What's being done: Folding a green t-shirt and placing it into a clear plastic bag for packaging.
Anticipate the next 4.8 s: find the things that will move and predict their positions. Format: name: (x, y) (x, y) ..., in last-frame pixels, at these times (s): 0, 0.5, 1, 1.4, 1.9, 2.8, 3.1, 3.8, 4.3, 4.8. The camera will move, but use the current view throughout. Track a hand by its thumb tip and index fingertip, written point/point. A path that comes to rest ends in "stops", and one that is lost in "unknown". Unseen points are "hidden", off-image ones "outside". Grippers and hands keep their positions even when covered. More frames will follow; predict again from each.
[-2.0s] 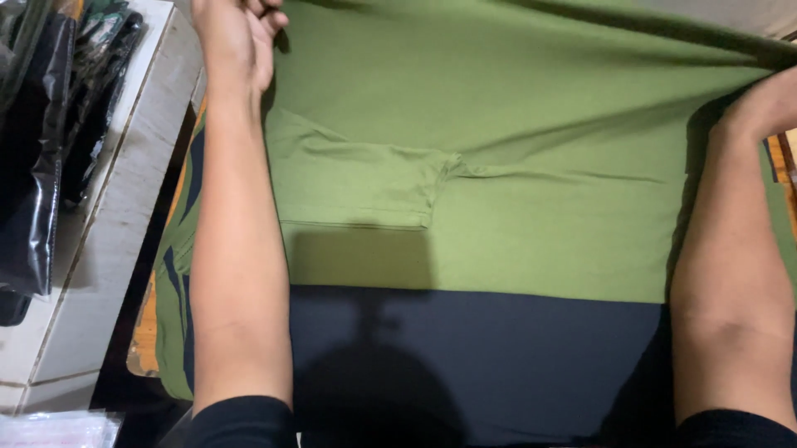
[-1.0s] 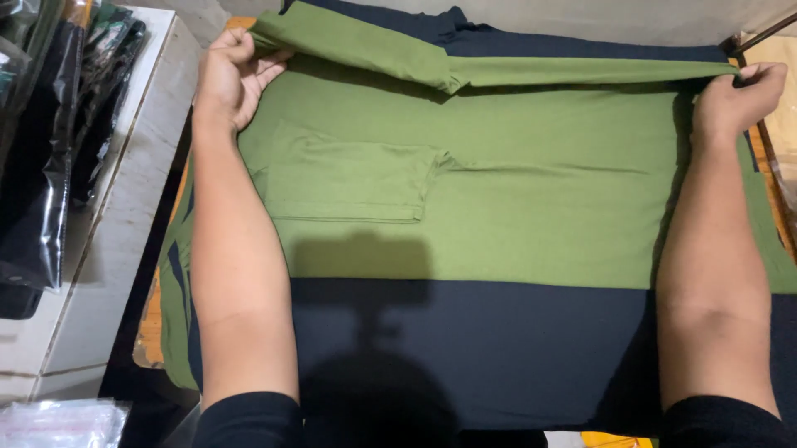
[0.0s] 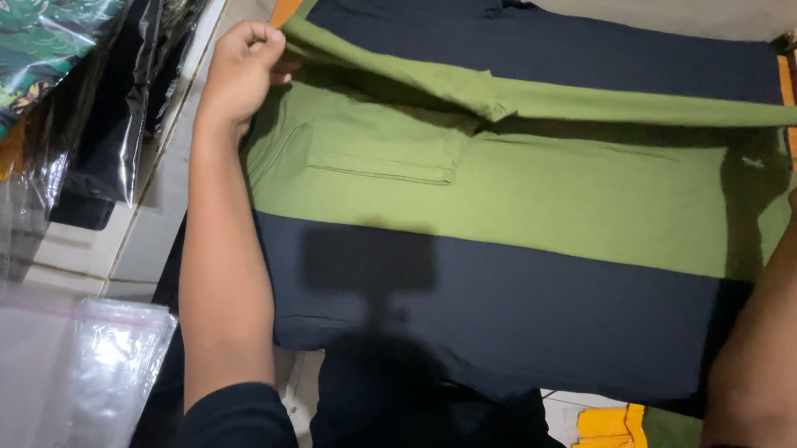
left hand: (278, 35)/(280, 45) (276, 115)/(278, 118) (278, 136)/(286, 135) (266, 123)/(275, 118) (274, 132)/(282, 124) (322, 105)/(294, 70) (261, 85)/(269, 59) (360, 125)/(338, 96) (307, 112)/(332, 120) (331, 112)/(318, 78)

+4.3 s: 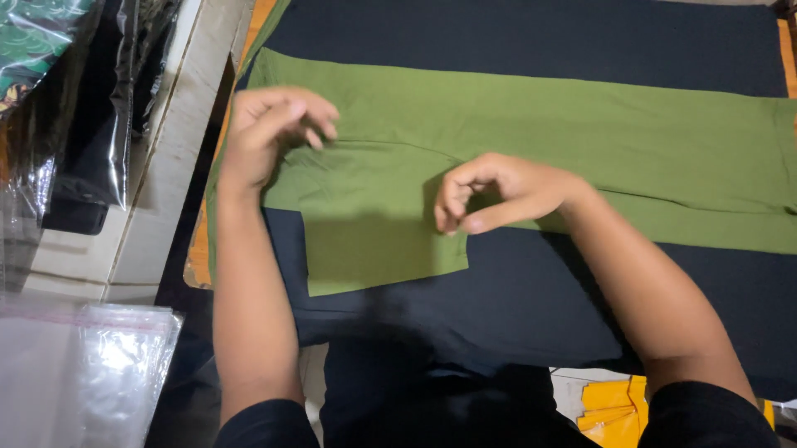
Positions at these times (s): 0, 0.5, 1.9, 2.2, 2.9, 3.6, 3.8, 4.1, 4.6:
left hand: (299, 106)/(324, 113) (324, 104)/(307, 68) (355, 105)/(352, 72) (391, 133)/(368, 84) (396, 159)/(367, 86) (449, 172)/(450, 114) (447, 173)/(449, 115) (444, 174)/(451, 117) (499, 181)/(499, 169)
right hand: (457, 227)/(455, 222) (358, 282)/(341, 262) (436, 282)/(417, 269) (453, 257)/(445, 258) (484, 263)/(460, 260) (503, 163)/(522, 114) (584, 124)/(608, 81) (738, 108)/(742, 87) (768, 227)/(761, 194)

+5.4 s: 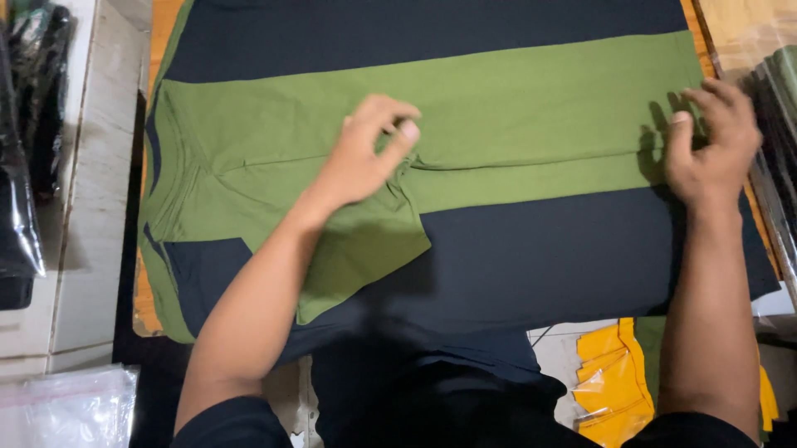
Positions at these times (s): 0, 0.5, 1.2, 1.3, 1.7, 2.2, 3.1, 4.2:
left hand: (413, 127)/(419, 119) (249, 98)/(196, 75) (191, 92)/(135, 55) (205, 70)/(185, 44) (181, 66)/(265, 102) (230, 111)/(221, 87) (370, 134)/(323, 83) (389, 177)/(396, 184)
right hand: (687, 115)/(686, 93) (661, 124)/(674, 123) (401, 248)/(396, 243) (389, 241)/(388, 239) (350, 78)/(369, 97) (364, 97)/(356, 76) (396, 117)/(419, 68) (620, 67)/(639, 35)

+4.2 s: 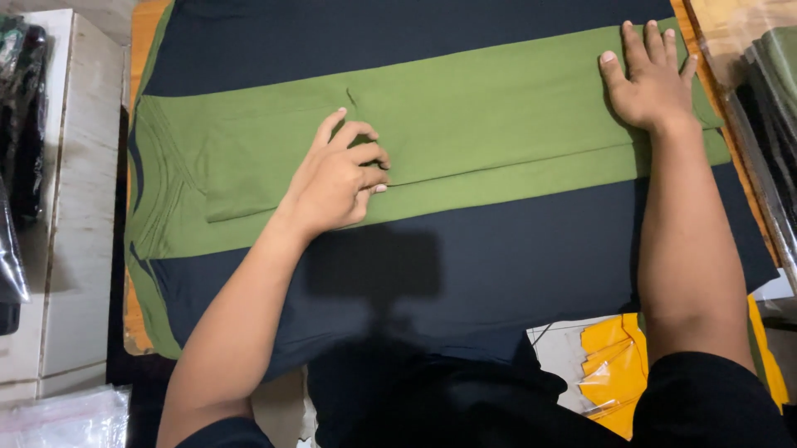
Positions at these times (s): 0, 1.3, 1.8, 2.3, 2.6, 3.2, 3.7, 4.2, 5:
green t-shirt: (411, 139) (413, 138) (411, 142) (420, 140) (411, 137) (365, 147) stops
left hand: (376, 182)/(384, 188) (447, 226)/(447, 180) (447, 223)/(441, 187) (447, 219)/(440, 185) (450, 216)/(445, 179) (467, 103)/(462, 110) (469, 106)/(468, 96) (489, 114)/(476, 68) (489, 181)/(468, 64)
right hand: (608, 59)/(626, 25) (650, 39)/(647, 8) (676, 27)/(693, 21) (687, 66)/(689, 61) (630, 62)/(627, 43) (464, 119)/(464, 99) (488, 91)/(497, 48) (479, 99)/(489, 47) (548, 82)/(587, 56)

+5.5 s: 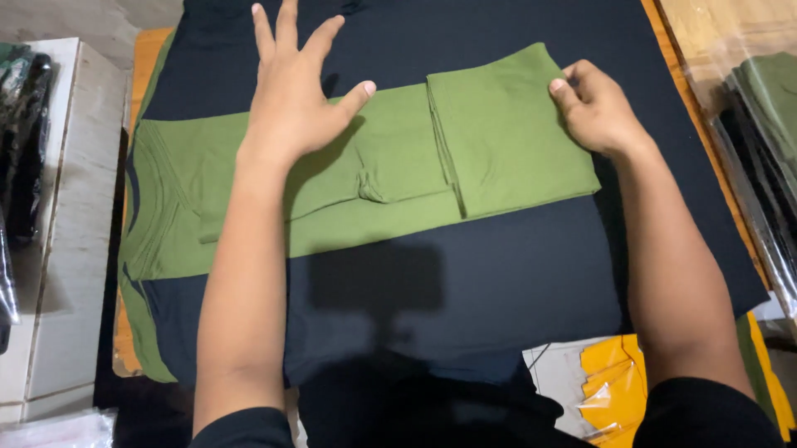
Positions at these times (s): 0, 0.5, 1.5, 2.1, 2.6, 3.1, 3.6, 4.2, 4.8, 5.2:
green t-shirt: (361, 168) (473, 135) (389, 150) (384, 144) (352, 153) (358, 154) (358, 154) (364, 149) (449, 127) (474, 142)
left hand: (369, 86)/(339, 21) (311, 88)/(292, 68) (479, 106)/(494, 106) (330, 106)/(326, 113) (274, 148)/(288, 153) (352, 137)/(333, 97) (294, 127)/(262, 93) (458, 233)/(399, 132) (373, 208)/(411, 132) (434, 208)/(444, 188)
right hand: (555, 82)/(563, 93) (668, 61)/(669, 65) (469, 113)/(469, 95) (422, 139)/(449, 65) (347, 159)/(355, 82) (352, 156)/(368, 83) (390, 149)/(405, 88) (443, 123)/(440, 130) (513, 90)/(475, 73) (512, 42)/(490, 64)

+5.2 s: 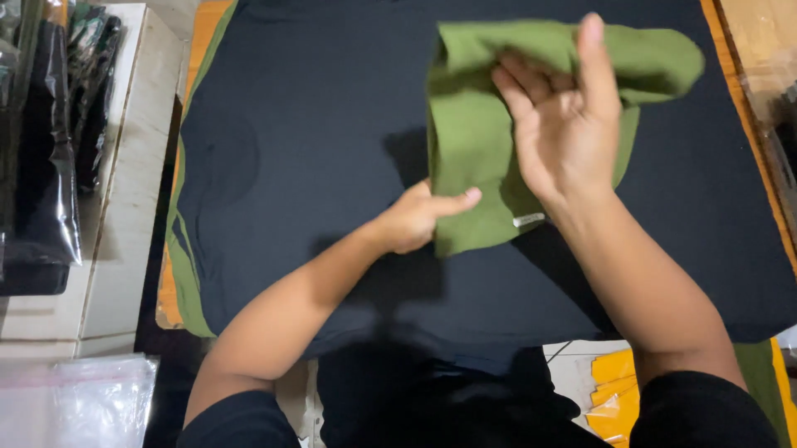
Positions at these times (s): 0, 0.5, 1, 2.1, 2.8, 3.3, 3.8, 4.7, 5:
green t-shirt: (529, 131) (480, 133) (486, 133) (480, 136) (473, 137) (473, 137) (476, 133) (469, 130) (460, 137)
left hand: (475, 196)/(484, 178) (435, 156)/(455, 158) (439, 167)/(456, 164) (402, 126)/(405, 130) (415, 85)/(409, 65) (444, 84)/(412, 47) (405, 53)/(387, 47) (397, 40)/(391, 29) (396, 25)/(391, 12)
right hand: (590, 30)/(559, 52) (567, 36)/(592, 11) (561, 118)/(563, 104) (561, 98)/(551, 96) (539, 71)/(537, 47) (486, 83)/(527, 50) (537, 139)/(567, 156) (564, 190)/(598, 217) (568, 207)/(587, 241)

